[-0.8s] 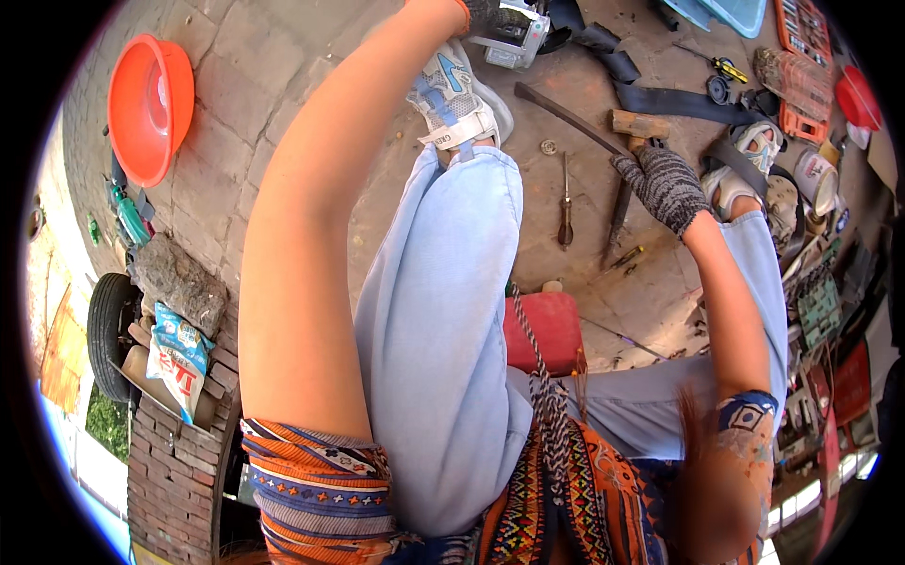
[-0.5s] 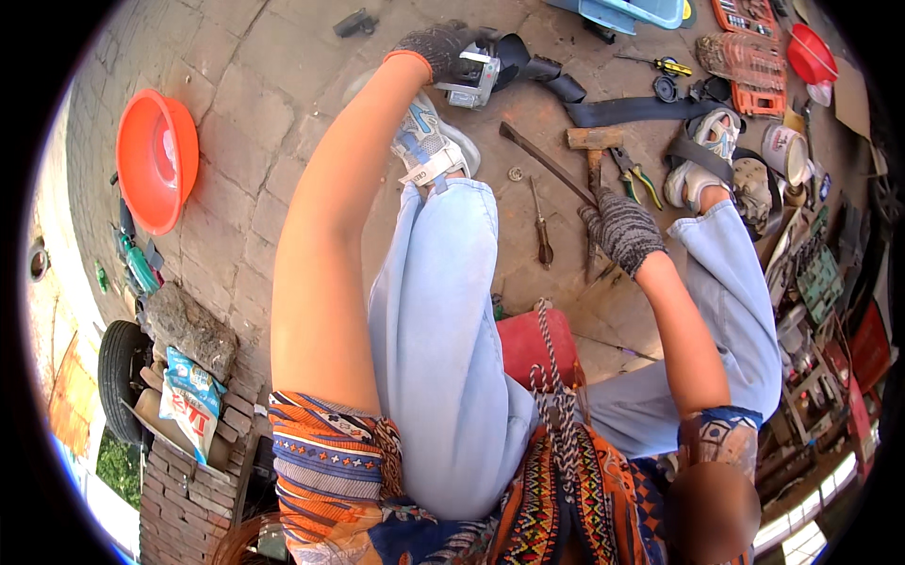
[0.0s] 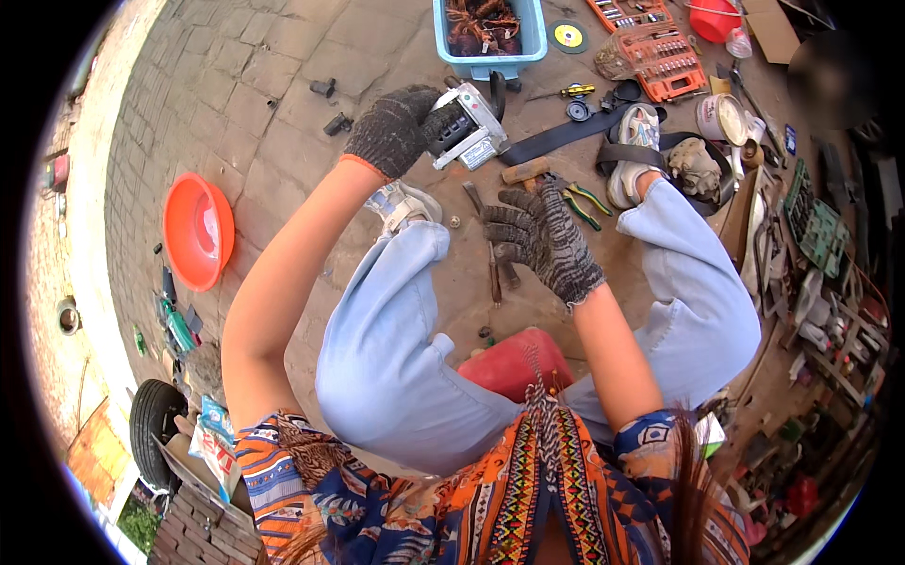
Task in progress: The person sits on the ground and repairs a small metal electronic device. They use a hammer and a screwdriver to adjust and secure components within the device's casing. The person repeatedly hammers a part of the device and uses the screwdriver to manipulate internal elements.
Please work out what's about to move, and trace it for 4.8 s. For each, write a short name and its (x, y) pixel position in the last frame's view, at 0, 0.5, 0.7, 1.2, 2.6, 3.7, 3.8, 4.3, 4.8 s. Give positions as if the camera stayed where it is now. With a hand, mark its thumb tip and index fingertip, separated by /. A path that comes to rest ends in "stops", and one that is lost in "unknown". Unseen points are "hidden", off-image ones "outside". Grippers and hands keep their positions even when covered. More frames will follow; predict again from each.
metal retractor mechanism with black cover: (464, 127) (578, 342) (613, 397) (619, 457) (577, 437) (573, 434) (575, 430) (578, 443) (567, 438)
left hand: (451, 119)/(443, 103) (547, 365)/(546, 317) (570, 425)/(578, 392) (567, 478)/(586, 479) (539, 450)/(529, 433) (547, 447)/(534, 428) (540, 440)/(528, 422) (537, 435)/(531, 408) (530, 427)/(521, 395)
right hand: (541, 192)/(501, 203) (631, 356)/(560, 347) (626, 426)/(582, 386) (597, 510)/(636, 419) (586, 481)/(585, 417) (592, 467)/(576, 421) (594, 465)/(580, 419) (600, 493)/(612, 430) (594, 482)/(593, 438)

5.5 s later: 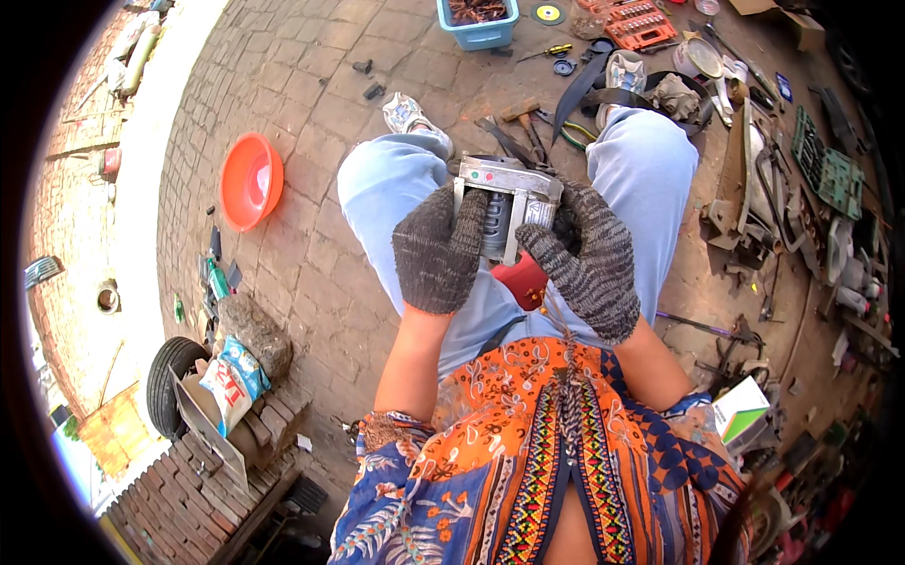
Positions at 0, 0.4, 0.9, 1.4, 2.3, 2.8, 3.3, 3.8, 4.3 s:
metal retractor mechanism with black cover: (506, 206) (511, 210) (512, 211) (514, 208) (515, 208) (518, 204) (529, 210) (544, 211) (561, 221)
left hand: (477, 199)/(470, 195) (487, 204)/(479, 197) (486, 200)/(481, 194) (490, 206)/(484, 200) (475, 220)/(473, 213) (482, 222)/(474, 211) (492, 227)/(490, 220) (524, 238)/(511, 215) (551, 284)/(522, 225)
right hand: (525, 233)/(546, 192) (535, 230)/(551, 188) (535, 226)/(550, 193) (537, 222)/(554, 190) (533, 246)/(555, 162) (537, 254)/(563, 158) (537, 265)/(572, 155) (571, 244)/(578, 163) (591, 253)/(576, 185)

